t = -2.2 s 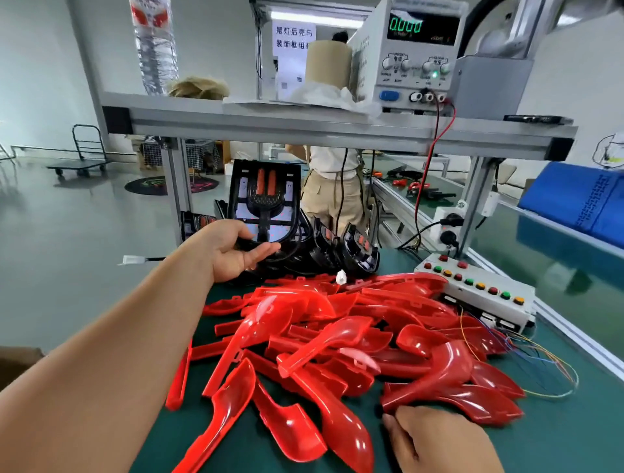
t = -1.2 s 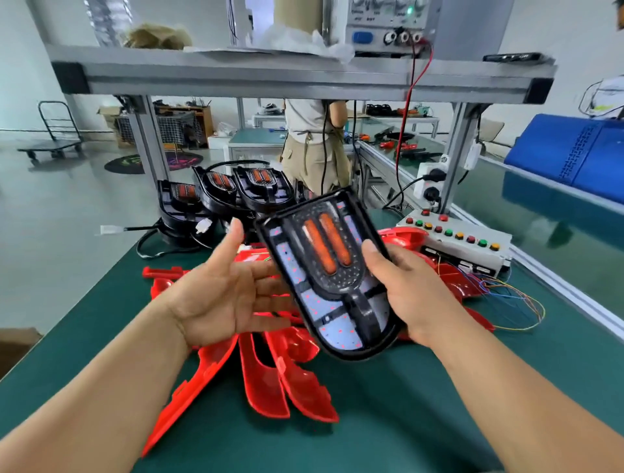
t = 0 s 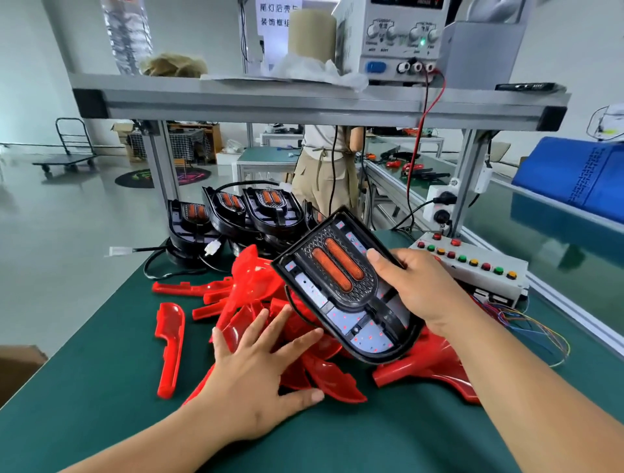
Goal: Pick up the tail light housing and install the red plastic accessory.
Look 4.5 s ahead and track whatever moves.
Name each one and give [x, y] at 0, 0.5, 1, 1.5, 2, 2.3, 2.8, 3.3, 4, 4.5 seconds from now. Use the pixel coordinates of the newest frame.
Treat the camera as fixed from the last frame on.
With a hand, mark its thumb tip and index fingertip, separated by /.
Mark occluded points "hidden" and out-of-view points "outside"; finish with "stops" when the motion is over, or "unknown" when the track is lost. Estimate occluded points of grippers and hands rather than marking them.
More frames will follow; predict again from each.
black tail light housing with cord: [349, 288] [342, 349] [330, 364] [322, 346] [322, 352] [323, 367] [315, 337] [313, 330] [302, 305] [323, 284]
curved red plastic cover: [406, 264] [406, 264] [406, 264] [406, 264] [419, 247] [423, 247] [443, 245] [334, 344] [313, 327] [331, 307]
curved red plastic cover: [244, 285] [212, 295] [200, 301] stops
curved red plastic cover: [219, 356] [215, 329] [194, 365] stops
left hand: [326, 394]/[319, 324] [275, 378]/[299, 314] [305, 298]/[310, 291] [286, 301]/[296, 296] [286, 302]/[290, 283] [294, 311]/[305, 292] [263, 294]/[279, 275] [256, 284]/[271, 271] [238, 268]/[250, 255] [288, 263]/[278, 233]
right hand: [367, 250]/[362, 274] [335, 308]/[328, 314] [322, 306]/[336, 314] [395, 285]/[414, 305] [454, 234]/[447, 229] [463, 243]/[445, 229] [465, 242]/[458, 251] [377, 304]/[378, 329] [341, 288]/[343, 290] [366, 276]/[348, 274]

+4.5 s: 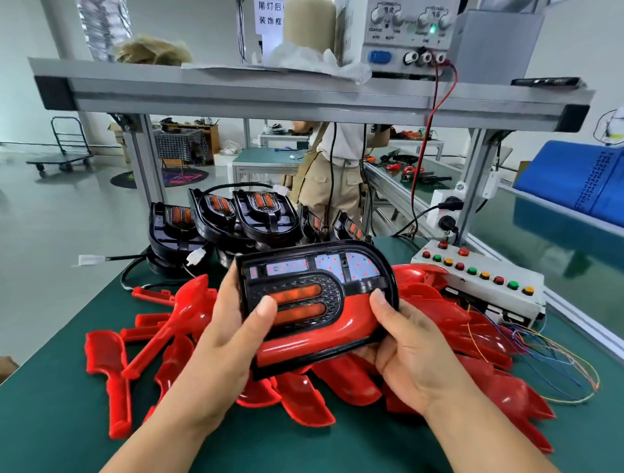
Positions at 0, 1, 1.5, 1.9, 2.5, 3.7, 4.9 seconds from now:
black tail light housing with cord: [317, 304] [326, 294] [324, 292] [327, 292] [339, 284] [322, 306] [336, 305]
curved red plastic cover: [327, 335] [337, 327] [332, 326] [335, 325] [340, 316] [334, 337] [346, 336]
curved red plastic cover: [180, 317] [180, 317] [180, 317] [180, 317] [181, 309] [336, 263] [371, 261]
left hand: [276, 280]/[266, 244] [296, 327]/[288, 278] [291, 327]/[292, 293] [291, 328]/[290, 291] [169, 316]/[162, 303] [317, 260]/[329, 236] [343, 261]/[371, 222]
right hand: [368, 295]/[347, 291] [372, 295]/[351, 279] [363, 305]/[347, 286] [367, 305]/[353, 283] [375, 300]/[363, 286] [363, 314]/[352, 288] [371, 303]/[355, 280]

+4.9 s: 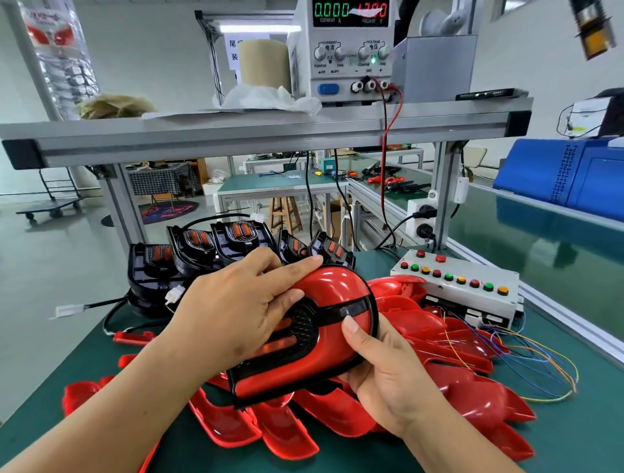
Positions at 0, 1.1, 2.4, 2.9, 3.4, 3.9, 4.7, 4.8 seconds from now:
black tail light housing with cord: [302, 332] [323, 324] [309, 322] [307, 330] [329, 287] [349, 257] [246, 237] [240, 223]
curved red plastic cover: [312, 363] [337, 358] [323, 352] [322, 359] [333, 324] [346, 298] [254, 249] [248, 235]
curved red plastic cover: [327, 286] [343, 286] [281, 293] [269, 310] [328, 254] [374, 223] [225, 201] [205, 181]
left hand: [300, 289]/[326, 247] [279, 309]/[285, 280] [241, 292]/[251, 283] [242, 298]/[252, 290] [213, 270]/[258, 284] [337, 258]/[357, 282] [200, 238]/[222, 241] [188, 229]/[212, 233]
right hand: [338, 325]/[325, 303] [374, 297]/[359, 278] [328, 282]/[320, 279] [329, 292]/[320, 289] [383, 268]/[353, 265] [416, 257]/[375, 251] [343, 307]/[341, 274] [336, 308]/[335, 281]

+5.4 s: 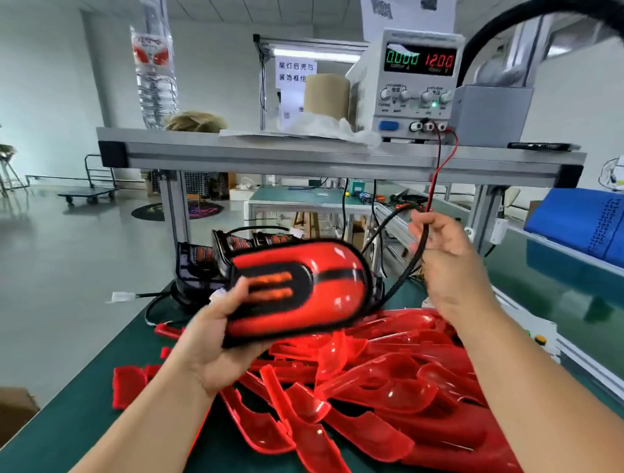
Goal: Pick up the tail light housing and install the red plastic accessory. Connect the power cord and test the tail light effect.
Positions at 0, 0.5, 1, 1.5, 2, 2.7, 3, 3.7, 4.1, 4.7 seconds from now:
black tail light housing with cord: [297, 290] [317, 336] [326, 355] [326, 355] [326, 355] [326, 355] [326, 355] [326, 355] [326, 355] [307, 354]
curved red plastic cover: [304, 314] [319, 361] [303, 371] [303, 371] [303, 371] [303, 371] [303, 371] [303, 371] [303, 371] [318, 376]
curved red plastic cover: [307, 256] [331, 309] [359, 327] [359, 327] [359, 327] [359, 327] [359, 327] [359, 327] [359, 327] [316, 327]
white test plug with colored wires: [509, 364] [509, 364] [509, 364] [509, 364] [511, 361] [466, 286] [470, 295] [460, 308] [452, 320] [418, 325]
left hand: [249, 280]/[274, 285] [280, 322]/[293, 325] [310, 263]/[319, 281] [274, 194]/[283, 192] [354, 184]/[353, 169] [445, 261]/[429, 295] [451, 268]/[416, 295] [444, 286]/[424, 311] [322, 387]/[311, 290] [293, 403]/[268, 301]
right hand: [419, 257]/[410, 223] [458, 235]/[442, 242] [395, 289]/[391, 297] [514, 313]/[513, 328] [516, 359]/[523, 368] [465, 295]/[460, 292] [472, 304]/[463, 303] [456, 316]/[454, 328] [454, 324]/[454, 325] [430, 316]/[428, 304]

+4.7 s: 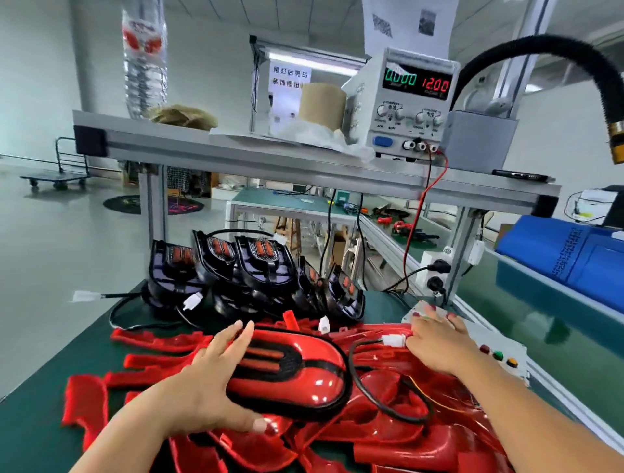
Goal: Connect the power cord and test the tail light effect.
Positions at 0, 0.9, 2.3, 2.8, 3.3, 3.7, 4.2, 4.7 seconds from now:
curved red plastic cover: [293, 389] [295, 388] [301, 384] stops
left hand: [267, 423]/[247, 310] [272, 413]/[243, 304] [285, 403]/[237, 310] [287, 408]/[237, 311] [287, 409]/[238, 311] [286, 402]/[238, 313] stops
right hand: [409, 333]/[408, 321] [407, 337]/[411, 345] [415, 343]/[420, 345] [438, 359]/[461, 344] [435, 357]/[457, 345] [436, 360]/[439, 326] [436, 366]/[429, 325] [432, 364]/[430, 317]

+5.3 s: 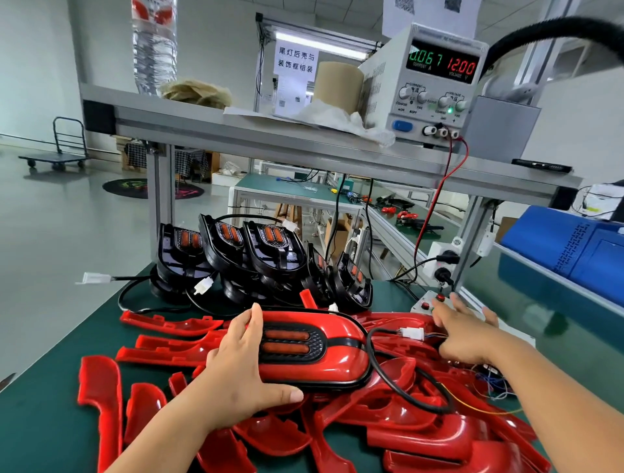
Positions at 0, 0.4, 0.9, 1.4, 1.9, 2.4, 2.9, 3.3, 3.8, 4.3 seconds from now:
black tail light housing with cord: [310, 348] [312, 343] [312, 345] [312, 344] [329, 356] [399, 362] [399, 362] [399, 362] [323, 370] [306, 356]
curved red plastic cover: [317, 368] [319, 367] [319, 368] [318, 367] [324, 371] [331, 371] [339, 370] [345, 370] [317, 370] [311, 367]
curved red plastic cover: [320, 323] [320, 323] [320, 324] [319, 324] [318, 324] [297, 318] [297, 318] [297, 318] [318, 324] [315, 318]
white test plug with colored wires: [414, 334] [414, 334] [414, 334] [414, 334] [416, 335] [422, 312] [438, 320] hidden hidden hidden
left hand: [305, 383]/[249, 294] [305, 386]/[251, 295] [307, 389]/[252, 295] [306, 387]/[249, 295] [311, 394]/[251, 288] [407, 315]/[415, 278] [438, 319]/[422, 311] [380, 191]/[375, 203] [214, 277]/[220, 294] [265, 342]/[271, 341]
right hand: [445, 349]/[428, 316] [444, 349]/[433, 329] [441, 350]/[426, 323] [439, 341]/[432, 328] [408, 331]/[422, 333] [423, 311]/[435, 312] [436, 318]/[442, 323] [429, 307]/[391, 334] [362, 323]/[402, 351] [339, 326]/[351, 300]

